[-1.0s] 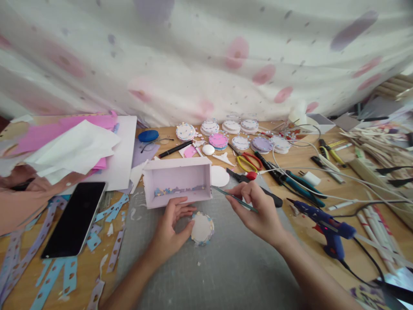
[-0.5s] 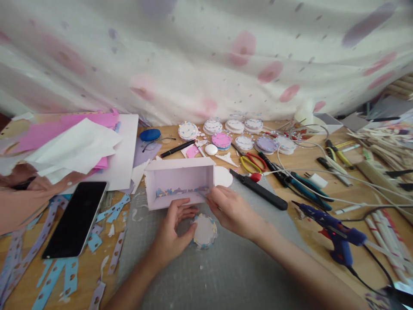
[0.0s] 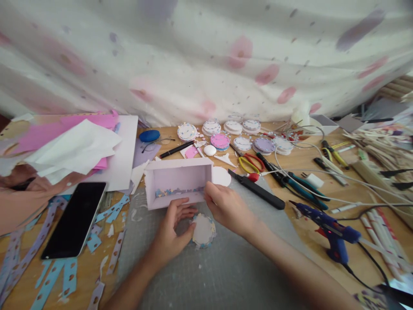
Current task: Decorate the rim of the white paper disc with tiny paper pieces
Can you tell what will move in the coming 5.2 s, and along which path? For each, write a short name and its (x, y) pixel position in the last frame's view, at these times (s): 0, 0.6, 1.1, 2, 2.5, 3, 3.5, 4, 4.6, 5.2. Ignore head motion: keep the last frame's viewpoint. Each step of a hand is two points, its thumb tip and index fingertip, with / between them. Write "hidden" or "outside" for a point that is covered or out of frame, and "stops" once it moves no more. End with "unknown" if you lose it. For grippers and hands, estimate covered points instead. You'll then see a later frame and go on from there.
pale pink open box: (179, 183) (178, 180) (180, 172) stops
teal tweezers: (219, 194) (242, 196) (240, 205) (229, 214) (233, 208) (241, 189) (230, 213) (227, 217) (228, 219) (236, 213)
left hand: (194, 222)/(189, 203) (193, 219)/(187, 197) (194, 220)/(192, 196) (198, 214)/(202, 215) (197, 213)/(200, 216) (193, 211)/(194, 220) (194, 212)/(195, 221) (196, 213)/(200, 215) (196, 213)/(200, 218) (193, 211)/(196, 215)
right hand: (212, 197)/(208, 202) (236, 192)/(256, 197) (234, 201)/(252, 204) (222, 211)/(240, 212) (228, 205)/(244, 208) (248, 191)/(257, 198) (223, 210)/(218, 207) (223, 217)/(225, 209) (221, 219)/(226, 212) (228, 210)/(235, 207)

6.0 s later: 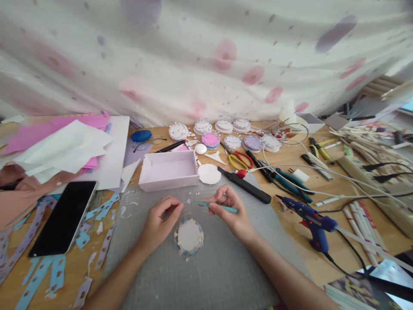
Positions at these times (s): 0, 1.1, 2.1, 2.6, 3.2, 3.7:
teal tweezers: (218, 207) (220, 201) (215, 209) (214, 211) (222, 201) (243, 220)
tiny pale blue paper piece: (183, 204) (185, 207) (187, 207) (187, 209) (198, 197) (222, 202)
left hand: (181, 205)/(183, 211) (183, 208)/(184, 210) (183, 210)/(185, 211) (184, 210)/(186, 214) (183, 208)/(185, 214) (178, 206)/(177, 221)
right hand: (211, 204)/(220, 201) (216, 197)/(218, 199) (207, 210)/(213, 207) (205, 212)/(217, 209) (213, 201)/(231, 200) (244, 225)/(263, 246)

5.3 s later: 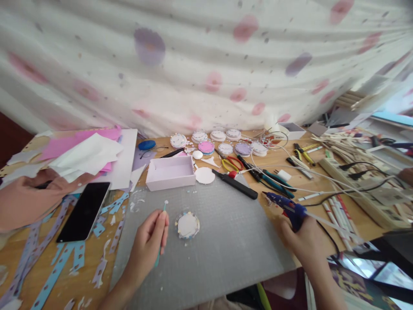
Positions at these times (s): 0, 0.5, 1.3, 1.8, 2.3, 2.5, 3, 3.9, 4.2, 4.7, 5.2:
teal tweezers: (161, 234) (174, 215) (177, 233) (176, 231) (176, 233) (177, 233) (177, 234) (177, 235) (175, 233) (173, 230) (182, 233)
blue hot glue gun: (290, 208) (291, 196) (219, 196) (218, 196) (218, 197) (218, 198) (218, 198) (218, 200) (246, 191) (285, 203) (285, 203)
tiny pale blue paper piece: (166, 202) (182, 193) (189, 207) (189, 208) (190, 210) (190, 210) (189, 210) (190, 210) (188, 208) (183, 199) (183, 198)
left hand: (166, 213)/(167, 229) (181, 196)/(181, 208) (186, 215)/(182, 229) (185, 216)/(181, 230) (185, 218)/(182, 231) (185, 218)/(182, 231) (185, 218)/(182, 232) (186, 219)/(182, 232) (186, 217)/(182, 228) (182, 208)/(181, 223) (184, 204)/(189, 220)
right hand: (284, 217)/(293, 219) (270, 204)/(286, 203) (221, 205)/(224, 200) (219, 206)/(221, 201) (220, 206)/(222, 203) (220, 206)/(222, 203) (220, 206)/(221, 203) (221, 207)/(223, 200) (237, 198)/(249, 194) (279, 211)/(290, 210) (283, 236)/(295, 240)

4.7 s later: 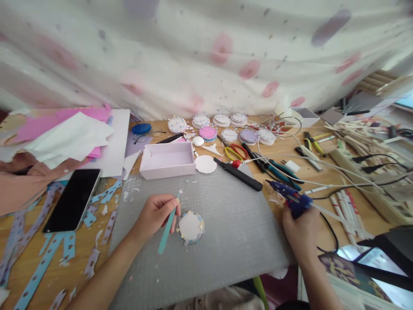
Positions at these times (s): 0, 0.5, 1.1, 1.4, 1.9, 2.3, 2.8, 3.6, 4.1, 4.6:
teal tweezers: (169, 225) (179, 230) (204, 222) (229, 203) (231, 200) (223, 202) (222, 203) (222, 203) (226, 201) (228, 188)
white paper disc with decorated rim: (190, 227) (190, 227) (190, 227) (190, 227) (191, 214) stops
tiny pale blue paper piece: (180, 191) (180, 190) (190, 184) (207, 183) (209, 194) (200, 198) (199, 197) (200, 198) (201, 204) hidden
left hand: (179, 201)/(178, 217) (181, 198)/(186, 215) (196, 191)/(190, 216) (200, 226)/(195, 203) (192, 222)/(193, 200) (194, 224)/(192, 201) (195, 224)/(192, 201) stops
right hand: (284, 204)/(296, 203) (289, 233)/(303, 238) (201, 214)/(198, 221) (222, 199)/(230, 200) (225, 193)/(231, 197) (220, 196)/(224, 200) (217, 197)/(223, 201) (217, 199)/(223, 202) (221, 196)/(228, 199) (227, 183)/(232, 183)

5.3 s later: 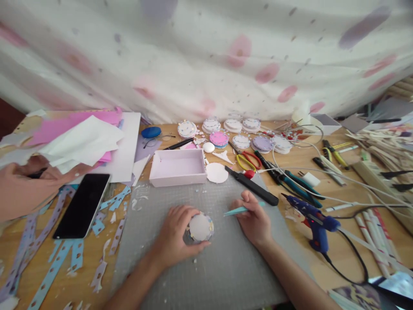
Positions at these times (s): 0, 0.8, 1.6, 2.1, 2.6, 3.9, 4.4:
pale pink open box: (178, 167) (178, 167) (177, 178) (178, 178) (180, 176) (180, 167) (180, 167)
teal tweezers: (245, 208) (241, 201) (246, 201) (189, 189) (175, 182) (230, 200) (220, 205)
tiny pastel paper piece: hidden hidden hidden hidden hidden (205, 196) (195, 202)
left hand: (206, 243)/(202, 218) (185, 210)/(184, 190) (182, 205)/(178, 197) (181, 207)/(178, 198) (181, 209)/(179, 199) (194, 204)/(196, 202) (193, 205)/(196, 205)
right hand: (244, 202)/(248, 204) (244, 196)/(246, 199) (239, 198)/(241, 198) (188, 190)/(187, 194) (182, 183)/(177, 187) (223, 198)/(231, 202) (215, 205)/(224, 209)

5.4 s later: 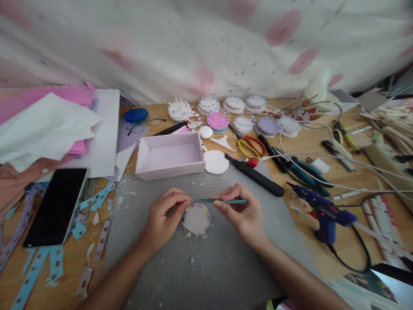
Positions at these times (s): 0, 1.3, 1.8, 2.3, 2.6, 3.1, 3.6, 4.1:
teal tweezers: (222, 201) (215, 259) (158, 286) (147, 302) (183, 248) (186, 242) stops
blue hot glue gun: (324, 209) (324, 209) (324, 209) (303, 204) (286, 199) (240, 207) stops
tiny pastel paper piece: (192, 201) (195, 231) (150, 221) (143, 230) (185, 207) (189, 208) stops
left hand: (187, 202)/(191, 205) (209, 257)/(220, 256) (156, 248)/(156, 273) (150, 258)/(150, 287) (187, 227)/(186, 248) (191, 224)/(189, 245) stops
right hand: (215, 201)/(225, 202) (228, 286)/outside unknown

